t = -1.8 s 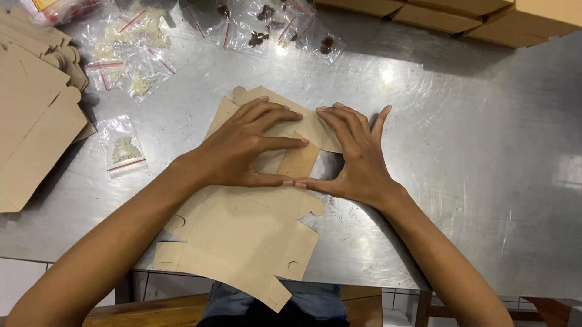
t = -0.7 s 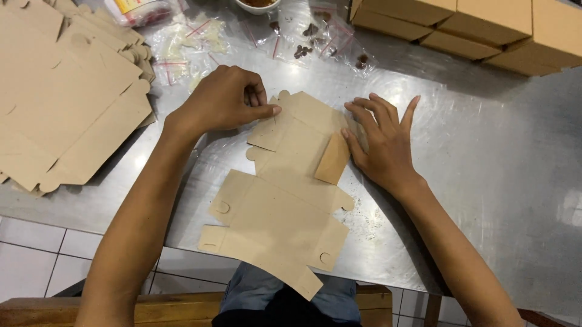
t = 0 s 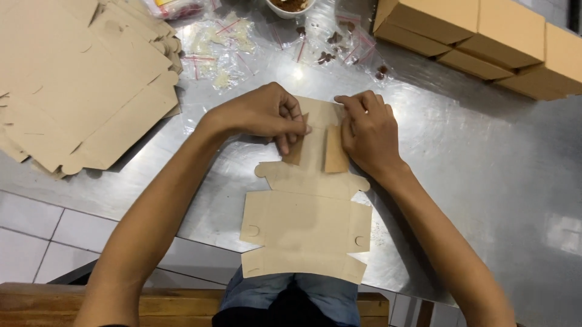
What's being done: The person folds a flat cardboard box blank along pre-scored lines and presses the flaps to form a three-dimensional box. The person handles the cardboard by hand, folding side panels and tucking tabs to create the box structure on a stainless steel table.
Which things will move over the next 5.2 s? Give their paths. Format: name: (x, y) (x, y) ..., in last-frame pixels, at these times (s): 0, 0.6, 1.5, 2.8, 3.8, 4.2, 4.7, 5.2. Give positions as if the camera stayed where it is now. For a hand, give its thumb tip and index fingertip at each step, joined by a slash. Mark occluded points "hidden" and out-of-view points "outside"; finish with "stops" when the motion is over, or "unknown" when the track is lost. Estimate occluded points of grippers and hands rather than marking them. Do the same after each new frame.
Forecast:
left hand: (308, 137)/(299, 138) (299, 115)/(301, 107) (284, 153)/(296, 105) (288, 122)/(296, 102) (284, 146)/(297, 99) (286, 124)/(298, 98) (282, 144)/(297, 99) (284, 161)/(301, 102)
right hand: (351, 114)/(338, 100) (310, 141)/(311, 138) stops

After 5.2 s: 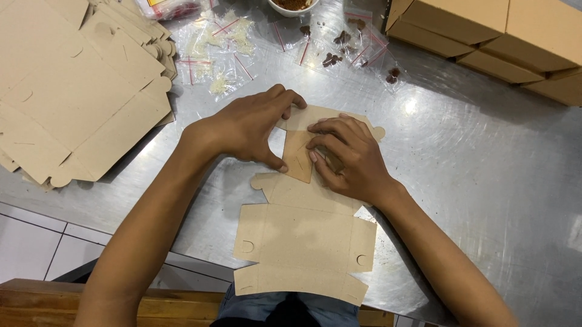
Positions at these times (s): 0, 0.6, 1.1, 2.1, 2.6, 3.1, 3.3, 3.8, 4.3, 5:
flat cardboard box blank: (309, 203) (309, 204) (309, 203) (308, 201) (311, 204) (316, 208) (320, 199) (371, 269) (309, 211) (306, 205)
left hand: (279, 174)/(300, 109) (282, 135)/(298, 107) (282, 136)/(298, 106) (277, 165)/(295, 109) (288, 136)/(288, 111) (308, 193)/(289, 163) (288, 165)/(286, 147) (245, 230)/(242, 238) (215, 240)/(249, 237) (324, 267)/(324, 230)
right hand: (312, 152)/(309, 147) (313, 152)/(309, 147) (312, 153)/(309, 148) (315, 155)/(320, 136) (367, 170)/(375, 142) (378, 178)/(373, 165) (385, 169)/(380, 153) (500, 261)/(491, 231) (384, 246)/(370, 252) (331, 257)/(337, 197)

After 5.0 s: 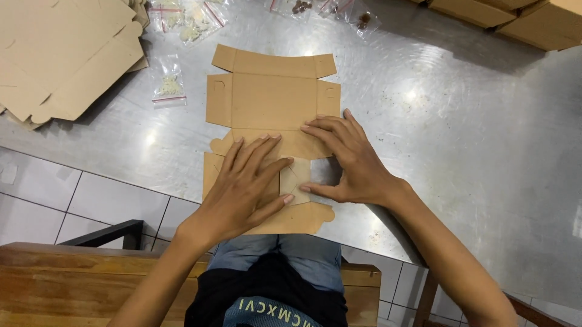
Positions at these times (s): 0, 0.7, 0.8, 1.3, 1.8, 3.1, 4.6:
left hand: (291, 197)/(291, 162) (291, 190)/(291, 154) (291, 190)/(291, 154) (290, 188)/(288, 155) (290, 187)/(288, 155) (291, 188)/(289, 154) (290, 162)/(294, 145)
right hand: (300, 190)/(302, 128) (305, 168)/(305, 124) (304, 163)/(305, 124) (303, 159)/(304, 125) (301, 191)/(302, 124) (302, 176)/(303, 125) (306, 168)/(301, 130)

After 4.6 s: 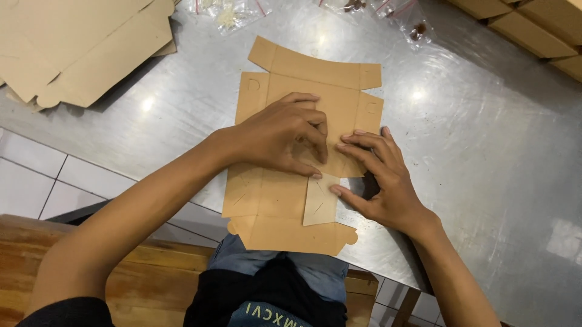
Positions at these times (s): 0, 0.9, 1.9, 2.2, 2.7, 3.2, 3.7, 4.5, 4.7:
left hand: (318, 180)/(325, 162) (315, 171)/(320, 158) (242, 206)/(225, 158) (236, 221)/(224, 158) (252, 217)/(251, 165) (263, 179)/(271, 159) (269, 194)/(272, 146) (267, 217)/(277, 144) (267, 217)/(277, 142)
right hand: (333, 187)/(335, 147) (328, 208)/(335, 151) (319, 161)/(301, 150) (264, 159)/(253, 154) (267, 146)/(250, 140) (276, 177)/(250, 135) (277, 176)/(256, 122) stops

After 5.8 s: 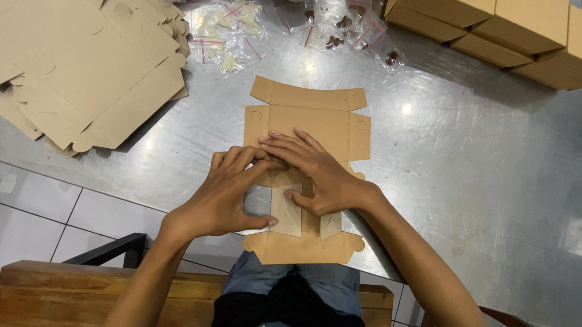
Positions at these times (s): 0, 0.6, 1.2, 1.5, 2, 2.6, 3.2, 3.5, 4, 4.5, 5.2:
flat cardboard box blank: (306, 169) (306, 168) (306, 169) (305, 168) (306, 168) (306, 168) (307, 169) (307, 172) (310, 186) (375, 167) (318, 181)
left hand: (276, 222)/(284, 170) (274, 205)/(284, 174) (278, 197)/(280, 170) (277, 221)/(285, 172) (275, 225)/(284, 174) (276, 191)/(283, 174) (277, 229)/(286, 172) (275, 233)/(292, 179) (274, 216)/(271, 198) (327, 107)/(328, 93) (352, 160)/(334, 121)
right hand: (285, 193)/(262, 147) (283, 193)/(261, 147) (282, 192)/(261, 148) (282, 192)/(261, 148) (284, 191)/(261, 147) (282, 191)/(261, 148) (281, 192)/(261, 147) (304, 174)/(278, 156) (363, 212)/(362, 201) (406, 218)/(388, 218) (368, 183)/(366, 171)

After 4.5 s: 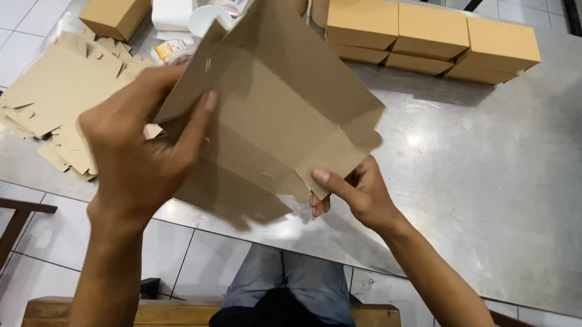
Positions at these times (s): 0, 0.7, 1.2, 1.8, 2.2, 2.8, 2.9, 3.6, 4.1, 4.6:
flat cardboard box blank: (268, 132) (278, 181) (279, 177) (277, 178) (277, 177) (279, 177) (280, 176) (265, 148) (263, 145) (262, 138)
left hand: (215, 90)/(205, 78) (305, 160)/(289, 132) (308, 172)/(288, 132) (298, 182)/(287, 154) (297, 180)/(286, 152) (307, 187)/(295, 149) (307, 186)/(296, 148) (285, 131)/(285, 92) (314, 137)/(313, 104) (309, 172)/(318, 116)
right hand: (315, 176)/(307, 182) (320, 176)/(319, 168) (335, 149)/(338, 132) (289, 155)/(275, 145) (286, 147)/(293, 131) (342, 160)/(346, 131) (343, 161)/(348, 130) (317, 173)/(307, 151) (323, 145)/(316, 137) (312, 182)/(333, 109)

